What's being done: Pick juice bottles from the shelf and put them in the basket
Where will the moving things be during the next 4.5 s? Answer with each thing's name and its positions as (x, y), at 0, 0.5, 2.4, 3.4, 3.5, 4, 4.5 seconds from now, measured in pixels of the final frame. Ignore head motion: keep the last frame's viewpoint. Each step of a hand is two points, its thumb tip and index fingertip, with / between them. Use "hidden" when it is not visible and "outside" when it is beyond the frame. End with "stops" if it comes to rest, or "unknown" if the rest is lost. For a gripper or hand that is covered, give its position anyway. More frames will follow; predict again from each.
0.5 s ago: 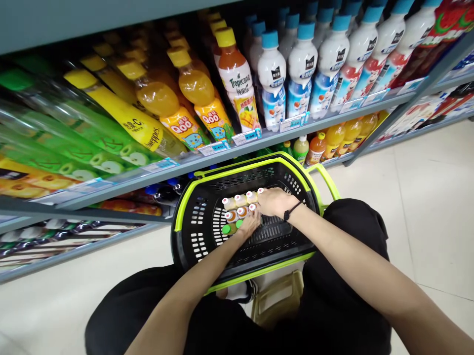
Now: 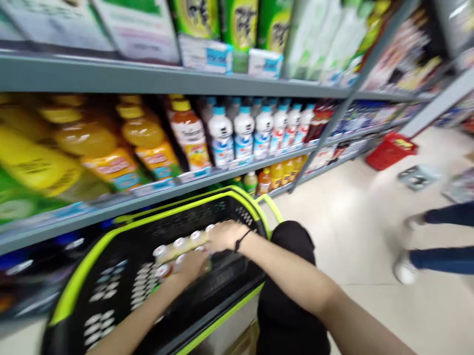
green-capped lime juice bottle: hidden hidden hidden (136, 266) (134, 269) (137, 274) (140, 279)
right hand: (207, 251)/(214, 244) (210, 256)/(215, 248) (198, 250)/(204, 254) (159, 246)/(147, 259) (158, 250)/(147, 264) (142, 306)/(151, 262) (148, 312)/(145, 270)

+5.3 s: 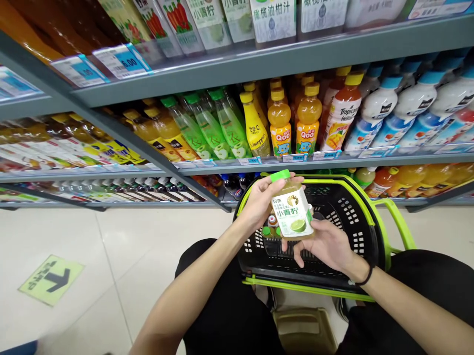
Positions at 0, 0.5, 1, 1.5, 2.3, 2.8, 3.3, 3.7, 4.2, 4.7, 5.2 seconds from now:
green-capped lime juice bottle: (291, 207) (288, 209) (287, 208) (293, 205) (290, 198) (294, 197) (294, 202) (295, 201) (303, 201) (304, 208) (304, 212)
left hand: (288, 180)/(296, 176) (278, 172)/(292, 178) (275, 172)/(289, 175) (274, 173)/(289, 173) (274, 167)/(289, 172) (280, 171)/(283, 180) (285, 176)/(285, 179) (278, 176)/(290, 177) (290, 186)/(282, 182) (294, 190)/(287, 192) (300, 189)/(283, 203)
right hand: (307, 220)/(285, 223) (290, 234)/(289, 215) (287, 234)/(296, 203) (296, 225)/(310, 196) (297, 218)/(297, 204) (313, 199)/(294, 215) (300, 216)/(297, 206) (309, 208)/(295, 212) (317, 201)/(291, 218) (317, 213)/(292, 234) (315, 217)/(299, 244)

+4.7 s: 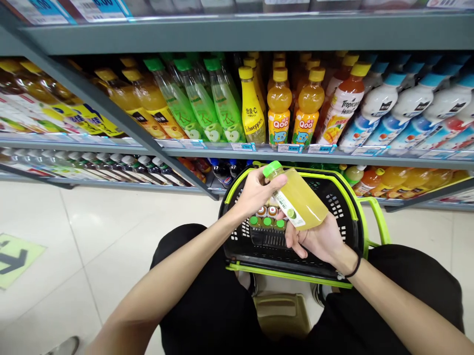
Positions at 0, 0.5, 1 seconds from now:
left hand: (289, 177)/(280, 181) (294, 177)/(275, 191) (280, 181)/(281, 170)
right hand: (308, 203)/(281, 222) (305, 207)/(288, 232) (311, 195)/(293, 204)

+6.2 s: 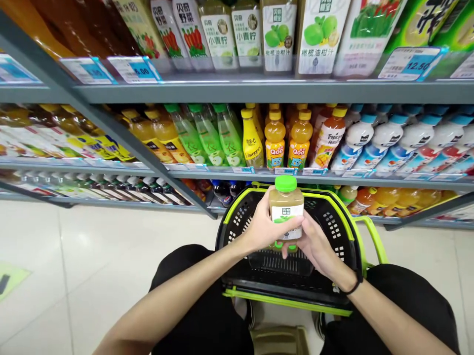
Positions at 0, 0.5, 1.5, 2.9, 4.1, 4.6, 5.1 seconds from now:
green-capped olive juice bottle: (286, 210) (298, 242) (287, 212) (280, 210) (280, 213) (281, 214) (289, 217)
left hand: (303, 220)/(288, 198) (310, 263)/(310, 225) (277, 193)/(281, 194) (270, 185)/(281, 192) (257, 185)/(283, 183) (267, 188)/(279, 186) (279, 197)/(269, 198)
right hand: (300, 220)/(284, 206) (315, 213)/(281, 215) (294, 220)/(285, 221) (284, 237)/(290, 205) (280, 243)/(293, 207) (291, 235)/(285, 211) (307, 221)/(281, 231)

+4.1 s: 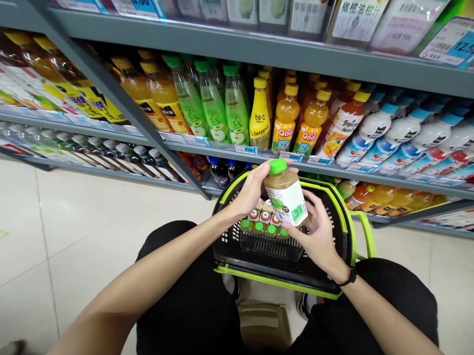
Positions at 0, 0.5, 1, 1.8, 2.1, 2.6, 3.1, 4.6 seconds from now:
green-capped olive juice bottle: (286, 194) (288, 196) (296, 199) (291, 191) (290, 198) (290, 193) (285, 198) (286, 200)
left hand: (268, 160)/(292, 164) (277, 165)/(287, 167) (290, 175)/(275, 178) (276, 162)/(284, 169) (279, 166)/(284, 168) (283, 172)/(283, 171) (287, 170)/(285, 173) (285, 170)/(284, 176)
right hand: (282, 224)/(299, 191) (297, 217)/(290, 194) (313, 205)/(286, 213) (294, 211)/(302, 188) (290, 220)/(302, 193) (295, 213)/(303, 190) (291, 220)/(296, 199) (289, 222)/(294, 201)

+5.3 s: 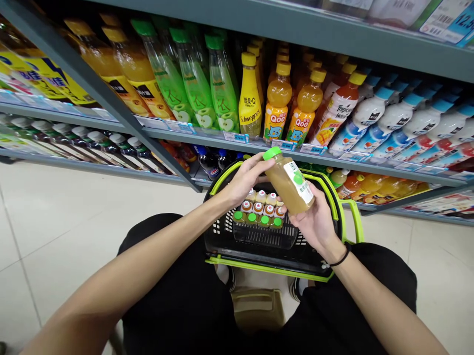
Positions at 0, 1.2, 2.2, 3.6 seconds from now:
left hand: (277, 160)/(281, 159) (290, 181)/(288, 163) (301, 209)/(294, 166) (290, 183)/(289, 161)
right hand: (307, 182)/(292, 182) (291, 193)/(297, 176) (281, 208)/(293, 182) (286, 196)/(291, 180)

